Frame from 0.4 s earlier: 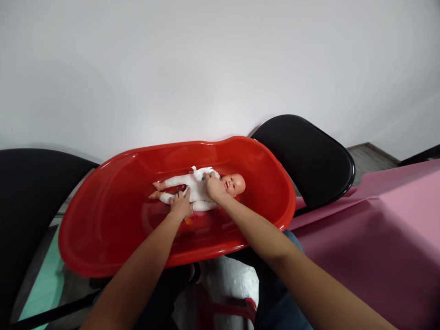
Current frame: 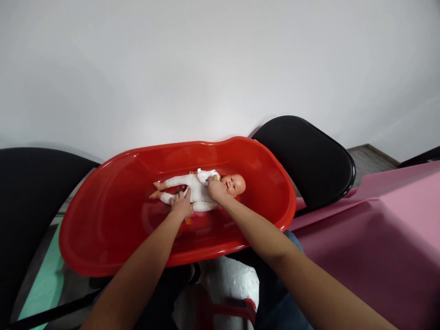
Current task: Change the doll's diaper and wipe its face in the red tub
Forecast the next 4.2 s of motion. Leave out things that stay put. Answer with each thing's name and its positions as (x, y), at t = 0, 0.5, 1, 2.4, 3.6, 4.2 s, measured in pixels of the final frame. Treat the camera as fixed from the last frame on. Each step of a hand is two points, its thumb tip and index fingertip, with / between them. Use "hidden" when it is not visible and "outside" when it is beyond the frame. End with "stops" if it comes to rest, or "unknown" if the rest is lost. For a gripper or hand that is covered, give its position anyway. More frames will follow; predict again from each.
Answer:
white patterned washcloth: (208, 177) (196, 187) (210, 175) hidden (197, 182) (204, 174)
right hand: (212, 186)/(208, 181) (199, 196)/(198, 190) (213, 186)/(209, 177) unknown

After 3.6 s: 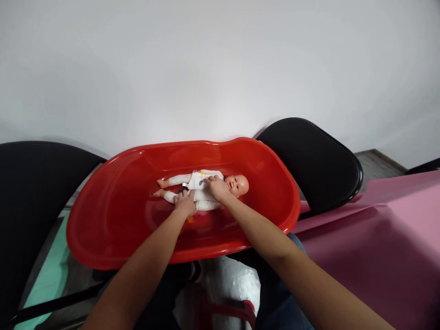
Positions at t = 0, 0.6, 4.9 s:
white patterned washcloth: (200, 181) (208, 174) hidden
left hand: (195, 204)/(193, 189) (196, 204)/(193, 186) (209, 202)/(205, 185)

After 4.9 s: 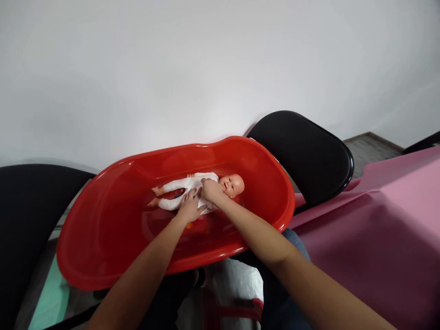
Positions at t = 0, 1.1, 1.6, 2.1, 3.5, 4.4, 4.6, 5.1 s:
white patterned washcloth: hidden (195, 187) (194, 187) (186, 186) (185, 181) (166, 181) (186, 177) (181, 183)
left hand: (206, 205)/(200, 188) (197, 193)/(199, 181) (192, 190)/(194, 181) (181, 188)/(184, 181) (186, 181)/(186, 178) (168, 181)/(166, 179) (186, 177)/(186, 173) (180, 182)/(182, 178)

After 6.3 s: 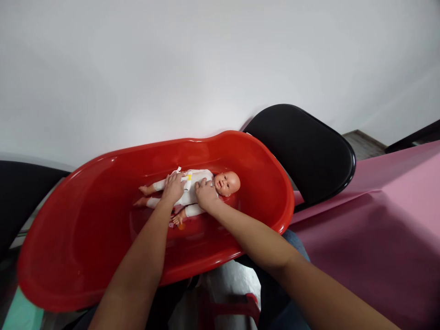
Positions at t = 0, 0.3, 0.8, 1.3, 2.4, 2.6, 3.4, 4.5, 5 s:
white patterned washcloth: (184, 181) (176, 181) (167, 184) (179, 195) (176, 197) (173, 198) (175, 199) (161, 202) (167, 201)
left hand: (181, 181)/(183, 175) (173, 182)/(173, 177) (165, 186)/(166, 183) (179, 199)/(178, 192) (174, 204)/(173, 191) (171, 203)/(170, 193) (181, 201)/(177, 190) (160, 202)/(162, 192) (170, 203)/(166, 190)
right hand: (200, 193)/(198, 183) (200, 193)/(197, 183) (200, 190)/(197, 183) (200, 189)/(198, 182) (200, 191)/(196, 181) (200, 192)/(196, 181) (193, 198)/(189, 189) (191, 215)/(191, 204) (192, 213)/(192, 204)

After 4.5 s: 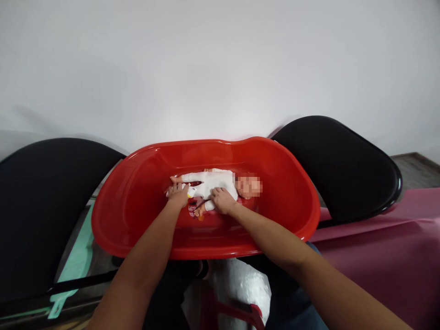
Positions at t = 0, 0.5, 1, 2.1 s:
white patterned washcloth: (186, 193) (191, 193) (190, 185) (193, 175)
left hand: (185, 193)/(187, 185) (193, 195)/(191, 183) (191, 190)/(190, 178) (190, 179)/(190, 169)

